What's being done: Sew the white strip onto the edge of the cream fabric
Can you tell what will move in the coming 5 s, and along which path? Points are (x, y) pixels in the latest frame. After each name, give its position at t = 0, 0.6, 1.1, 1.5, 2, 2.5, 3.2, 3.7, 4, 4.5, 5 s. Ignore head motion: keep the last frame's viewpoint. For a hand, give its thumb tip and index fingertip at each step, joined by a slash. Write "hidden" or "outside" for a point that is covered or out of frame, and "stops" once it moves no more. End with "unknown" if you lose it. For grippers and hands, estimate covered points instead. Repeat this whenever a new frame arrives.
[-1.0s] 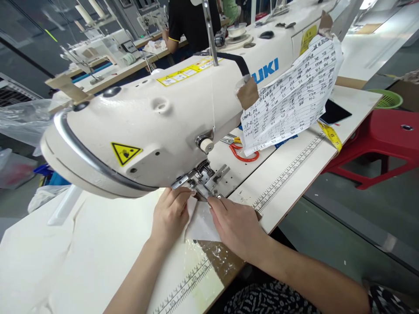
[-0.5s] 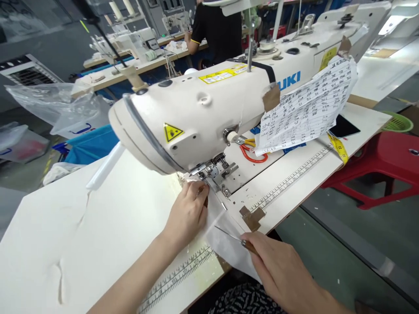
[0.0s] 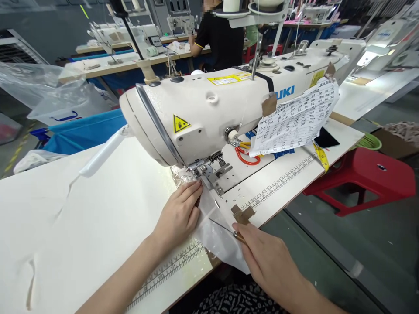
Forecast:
cream fabric: (215, 229) (212, 224) (212, 217) (210, 213) (203, 206) (205, 209) (206, 210) (206, 207) (207, 205) (205, 201) (194, 188)
white strip: (221, 207) (221, 207) (221, 207) (221, 207) (221, 207) (206, 216) (237, 266) (232, 227) stops
wooden-handled awl: (234, 234) (228, 222) (222, 217) (218, 211) (210, 204) (232, 228) (246, 300) (249, 285) (240, 219) (233, 222) (251, 208)
left hand: (195, 202)/(203, 186) (201, 201)/(204, 183) (204, 208)/(206, 187) (203, 206)/(206, 187) (193, 193)/(198, 180) (202, 205)/(200, 187) (203, 205)/(202, 188) stops
right hand: (248, 239)/(232, 228) (240, 227)/(227, 219) (234, 223)/(223, 216) (229, 217)/(218, 212) (220, 210)/(211, 202) (233, 236)/(223, 232) (254, 294)/(237, 300) (263, 287)/(242, 285) (242, 226)/(236, 216) (235, 220)/(229, 222) (242, 208)/(241, 213)

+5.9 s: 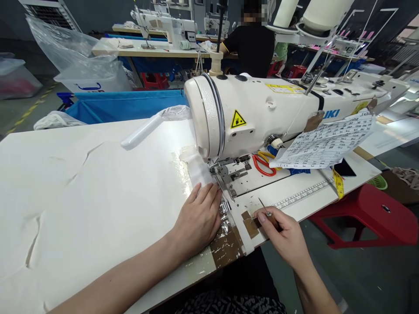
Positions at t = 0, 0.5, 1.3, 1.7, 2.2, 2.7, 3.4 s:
cream fabric: (200, 171) (194, 166) (191, 165) (189, 162) (182, 156) (187, 159) (191, 162)
white strip: (242, 231) (242, 231) (224, 195) (224, 194) (233, 216) (248, 232) (241, 285)
wooden-handled awl: (270, 217) (261, 211) hidden hidden (241, 226) (237, 267) outside
left hand: (219, 209)/(222, 191) (216, 200)/(217, 182) (213, 195)/(214, 184) (210, 191)/(212, 178) (204, 185)/(207, 173) (204, 180)/(203, 173) (205, 186)/(203, 179)
right hand: (260, 213)/(256, 219) (259, 213)/(253, 204) (220, 210)/(214, 200) (223, 209)/(214, 193) (242, 238)/(232, 224) (242, 262)/(229, 263) outside

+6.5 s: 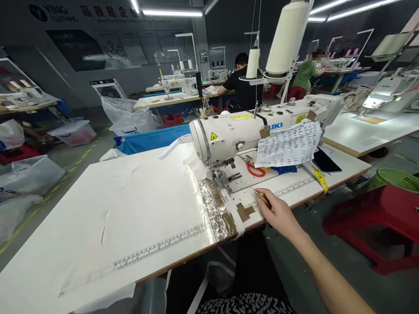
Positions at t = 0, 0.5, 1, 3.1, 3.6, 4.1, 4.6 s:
cream fabric: (194, 163) (194, 163) (194, 163) hidden (167, 188) stops
wooden-handled awl: (263, 198) (244, 180) (245, 185) stops
red-handled scissors: (253, 167) (253, 167) (251, 168) (261, 183) stops
small dark metal tool: hidden hidden hidden (216, 187) (192, 182) stops
right hand: (259, 198)/(255, 192) (246, 185)/(243, 179) (255, 169)/(255, 166) (217, 189)/(218, 195) (193, 185)/(192, 189) stops

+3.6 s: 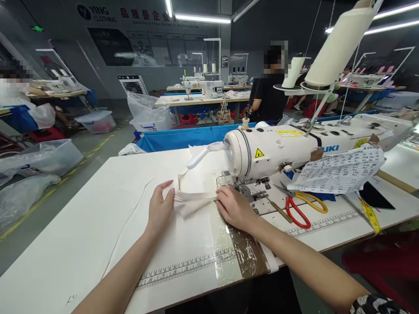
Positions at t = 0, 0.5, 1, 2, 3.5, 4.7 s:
cream fabric: (191, 201) (189, 201) (189, 198) (195, 201) (198, 207) (196, 195)
left hand: (175, 188)/(173, 183) (173, 188)/(171, 184) (173, 189)/(171, 185) (178, 194)/(177, 186) (203, 199)/(207, 198) (208, 207)/(204, 211)
right hand: (218, 200)/(216, 205) (215, 198)/(215, 204) (216, 198)/(216, 204) (219, 191)/(223, 198) (216, 203)/(216, 207) (215, 201)/(212, 205)

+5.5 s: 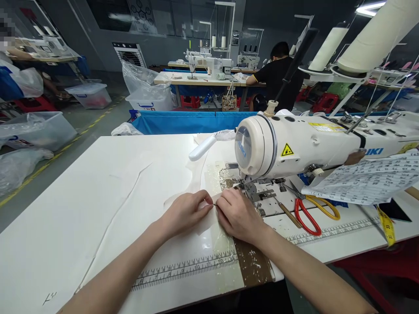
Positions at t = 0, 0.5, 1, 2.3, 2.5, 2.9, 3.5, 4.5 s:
cream fabric: (195, 190) (194, 191) (209, 236) (194, 225) (193, 226) (194, 227) (176, 223) (171, 203)
small dark metal tool: (215, 204) (217, 199) (207, 222) (260, 295) (245, 294) (242, 258) (236, 245) (187, 192)
left hand: (210, 204)/(208, 207) (212, 211)/(212, 204) outside/(223, 292) (204, 270)/(207, 233) (199, 278)/(213, 245) (198, 208)/(198, 188) (173, 220)/(184, 203) (174, 217)/(181, 198)
right hand: (219, 206)/(219, 214) (223, 199)/(221, 206) (210, 218)/(211, 224) (259, 289)/(263, 302) (249, 291)/(250, 301) (246, 258)/(242, 263) (240, 249)/(237, 249) (188, 194)/(186, 191)

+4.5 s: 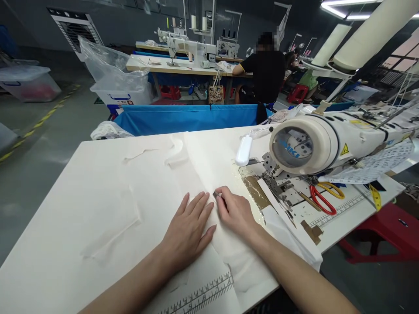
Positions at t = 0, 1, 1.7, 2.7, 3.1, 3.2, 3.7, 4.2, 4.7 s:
cream fabric: (206, 209) (209, 214) (213, 217) (218, 224) (217, 225) (219, 227) (224, 217) (224, 216) (228, 218)
small dark metal tool: (217, 195) (217, 203) (219, 201) (230, 214) (228, 214) (231, 218) (244, 232) (240, 229) (251, 238)
left hand: (214, 224)/(215, 203) (213, 222)/(214, 202) (213, 227)/(217, 207) (214, 232)/(223, 216) (214, 235)/(224, 219) (214, 234)/(223, 219) (227, 246)/(235, 230) (227, 253)/(238, 234) (223, 245)/(232, 226)
right hand: (219, 197)/(215, 194) (221, 207)/(218, 207) (222, 206)/(218, 204) (233, 217)/(229, 215) (231, 220)/(229, 220) (236, 225)/(233, 227) (248, 234)/(244, 236) (245, 234)/(239, 232) (257, 243)/(252, 244)

